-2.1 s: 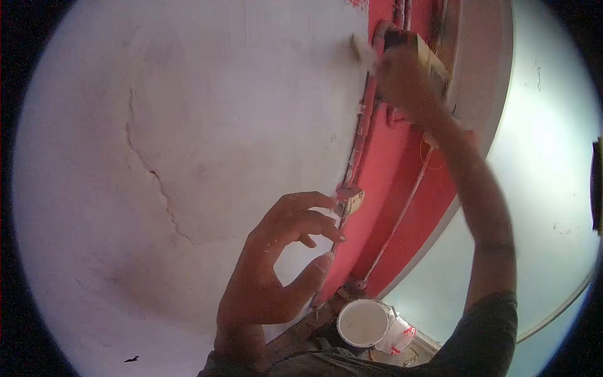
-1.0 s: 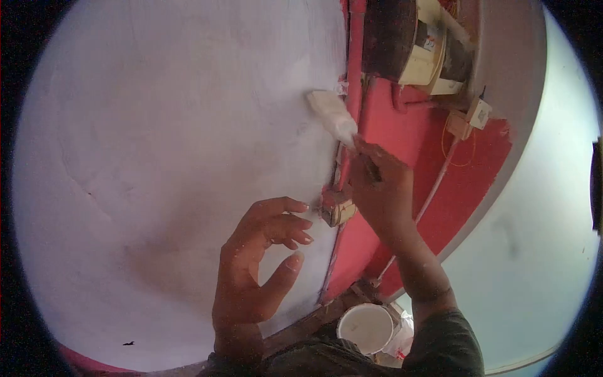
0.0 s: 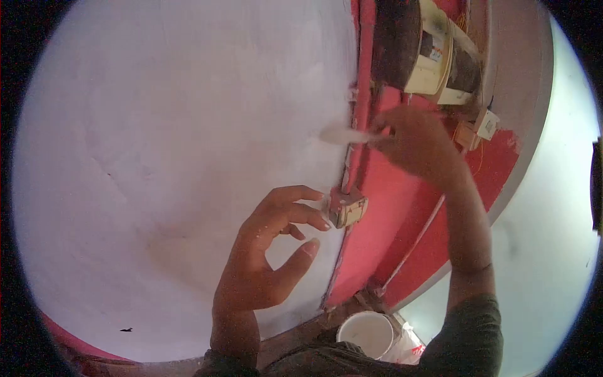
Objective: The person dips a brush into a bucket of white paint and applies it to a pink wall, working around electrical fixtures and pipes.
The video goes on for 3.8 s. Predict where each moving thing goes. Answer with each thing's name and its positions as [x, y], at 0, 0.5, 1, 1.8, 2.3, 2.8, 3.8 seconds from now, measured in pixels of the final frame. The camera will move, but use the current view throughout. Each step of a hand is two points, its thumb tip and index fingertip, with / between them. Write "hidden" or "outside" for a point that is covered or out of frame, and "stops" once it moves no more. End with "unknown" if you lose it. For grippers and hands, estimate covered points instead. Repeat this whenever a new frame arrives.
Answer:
paint brush with white-coated bristles: [351, 137] outside [341, 8] outside [352, 51] outside outside
left hand: [313, 245]/[320, 225] [290, 209]/[296, 171] [288, 157]/[294, 125] unknown
right hand: [375, 141]/[380, 131] outside [357, 46]/[360, 35] outside [371, 75]/[381, 70] outside outside

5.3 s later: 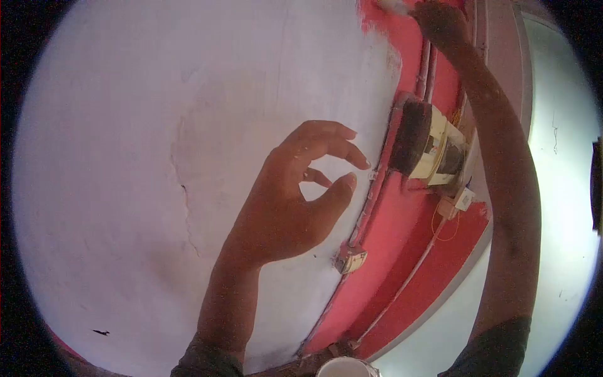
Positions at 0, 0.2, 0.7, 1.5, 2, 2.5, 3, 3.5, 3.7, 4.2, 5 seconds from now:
paint brush with white-coated bristles: [395, 7] [377, 30] [382, 138] [368, 77] [353, 213] [350, 82] [307, 246] outside outside [322, 373] outside
left hand: [348, 180]/[358, 167] [335, 182]/[346, 167] [339, 195]/[354, 178] [289, 214]/[302, 197] [271, 243]/[287, 222] [257, 265]/[269, 246] [275, 338]/[283, 331] outside outside outside [323, 356]/[324, 356]
right hand: [413, 13]/[428, 18] [387, 42]/[398, 40] [405, 137]/[415, 134] [384, 87]/[396, 84] [371, 220]/[376, 212] [376, 81]/[381, 73] [320, 265]/[325, 261] outside outside outside outside

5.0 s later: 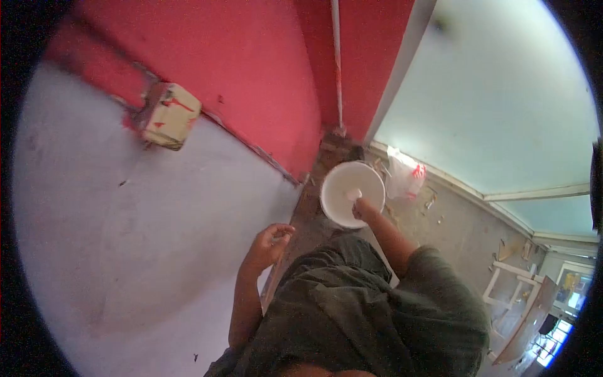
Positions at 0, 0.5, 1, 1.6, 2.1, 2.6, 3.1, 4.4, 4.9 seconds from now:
paint brush with white-coated bristles: [353, 195] [352, 190] [355, 188] [353, 194] [346, 197] [337, 197] [336, 188] [241, 175] [132, 114]
left hand: [288, 237]/[292, 232] [295, 228]/[298, 223] [301, 227]/[303, 224] [302, 227]/[305, 225] [303, 227]/[306, 223] [307, 225]/[311, 221] [313, 230]/[317, 224] [244, 271]/[243, 260] [153, 309]/[142, 294]
right hand: [353, 200]/[354, 202] [353, 192]/[352, 193] [356, 189]/[355, 192] [342, 205]/[342, 205] [348, 211]/[348, 209] [339, 210]/[340, 211] [349, 197]/[344, 199] [264, 194]/[264, 195] [177, 131]/[181, 128]

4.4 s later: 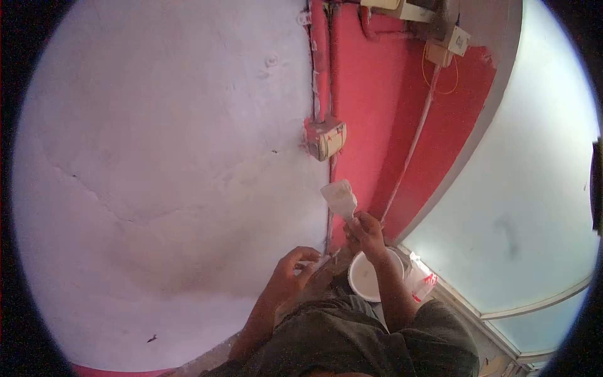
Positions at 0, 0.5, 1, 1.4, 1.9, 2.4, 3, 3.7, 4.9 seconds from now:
paint brush with white-coated bristles: [342, 202] [357, 125] hidden hidden outside hidden hidden hidden hidden
left hand: [313, 265]/[317, 256] [291, 225]/[296, 209] [164, 72]/[170, 24] unknown
right hand: [352, 219]/[348, 223] [382, 148]/[375, 148] unknown

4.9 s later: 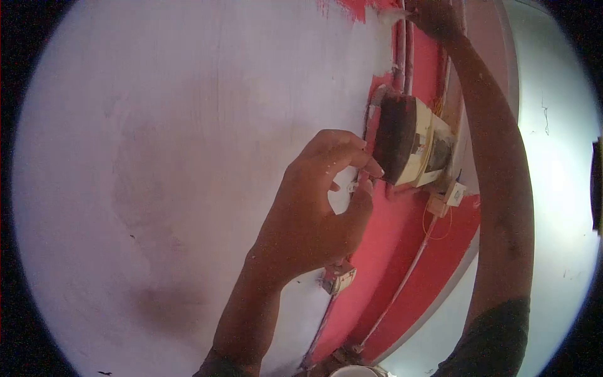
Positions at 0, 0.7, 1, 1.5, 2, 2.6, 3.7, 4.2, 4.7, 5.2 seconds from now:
paint brush with white-coated bristles: [394, 15] [396, 55] [396, 51] [391, 8] [405, 60] [392, 3] [389, 9] [388, 62] [378, 97] [375, 78]
left hand: [361, 188]/[373, 172] [374, 211]/[385, 196] [359, 216]/[371, 199] [352, 213]/[362, 196] [362, 214]/[365, 202] [357, 214]/[364, 200] [362, 233]/[368, 220] [350, 249]/[360, 232] [353, 279]/[359, 262] [323, 286]/[329, 267]
right hand: [410, 12]/[415, 9] [407, 61]/[419, 61] [403, 44]/[417, 48] [400, 10]/[406, 11] [422, 61]/[425, 54] [407, 6]/[412, 6] [408, 6]/[411, 3] [408, 70]/[409, 59] [398, 112]/[399, 106] [390, 65]/[397, 56]

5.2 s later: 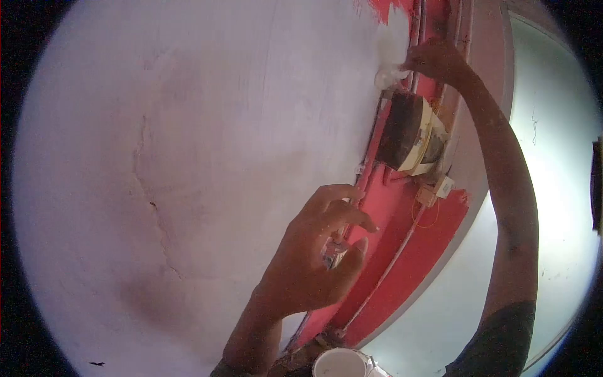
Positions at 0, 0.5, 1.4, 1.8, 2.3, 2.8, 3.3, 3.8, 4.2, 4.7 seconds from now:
paint brush with white-coated bristles: [391, 74] [400, 48] [397, 26] [399, 15] [401, 66] outside [393, 14] [392, 56] outside [372, 81]
left hand: [366, 242]/[369, 227] [373, 219]/[382, 203] [395, 145]/[406, 134] [394, 152]/[403, 142] [416, 153]/[423, 144] [369, 153]/[381, 139] [366, 172]/[378, 153] [369, 198]/[382, 181] [346, 205]/[360, 186] [395, 243]/[409, 224]
right hand: [407, 66]/[413, 59] [409, 53]/[418, 46] [413, 26]/[422, 18] [409, 26]/[418, 21] [418, 67]/[426, 55] outside [396, 41]/[407, 37] [409, 56]/[415, 44] outside [390, 105]/[394, 95]

